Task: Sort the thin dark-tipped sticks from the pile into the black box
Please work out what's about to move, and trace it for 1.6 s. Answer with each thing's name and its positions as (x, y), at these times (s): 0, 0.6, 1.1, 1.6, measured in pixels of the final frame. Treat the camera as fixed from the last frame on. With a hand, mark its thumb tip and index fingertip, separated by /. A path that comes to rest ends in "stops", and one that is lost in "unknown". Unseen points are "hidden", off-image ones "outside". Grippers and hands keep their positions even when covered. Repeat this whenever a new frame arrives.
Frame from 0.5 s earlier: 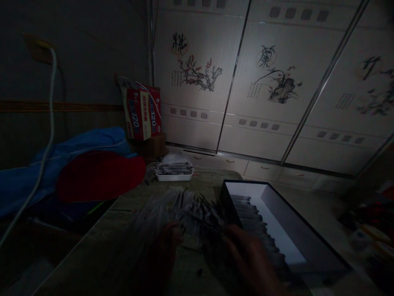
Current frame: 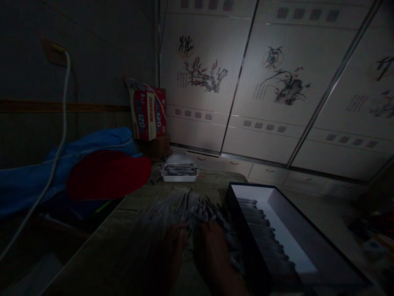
right hand: (205, 238)/(199, 234) (190, 238)/(189, 232) (194, 237)/(194, 236) (191, 239)/(194, 245)

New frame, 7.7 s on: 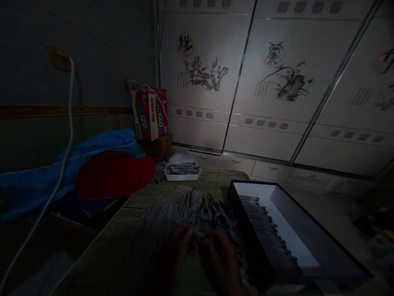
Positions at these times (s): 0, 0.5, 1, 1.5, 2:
right hand: (206, 240)/(204, 241) (205, 251)/(206, 238) (208, 244)/(203, 242) (209, 242)/(203, 249) (208, 244)/(203, 244)

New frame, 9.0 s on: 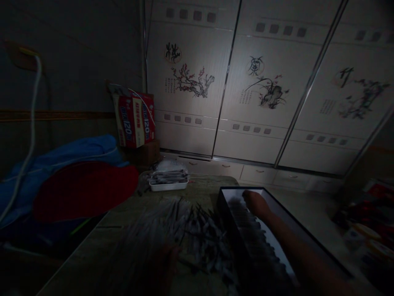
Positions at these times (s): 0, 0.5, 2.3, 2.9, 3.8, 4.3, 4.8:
thin dark-tipped stick: hidden hidden hidden (189, 266) (191, 265) (182, 263) (180, 252)
right hand: (241, 200)/(242, 196) (201, 253)/(195, 253) (202, 254)/(199, 234) (202, 260)/(200, 252) (202, 263)/(196, 264) (187, 280)/(180, 274) (192, 262)/(182, 261)

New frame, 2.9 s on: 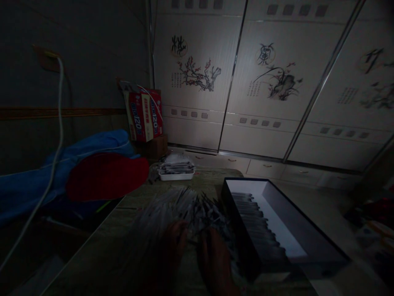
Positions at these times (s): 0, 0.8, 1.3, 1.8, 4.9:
thin dark-tipped stick: (195, 243) (196, 242) (189, 239) (187, 231) (193, 242)
right hand: (205, 238)/(204, 232) (206, 241)/(201, 241) (192, 253)/(187, 248) (197, 240)/(188, 238) (206, 251)/(197, 245)

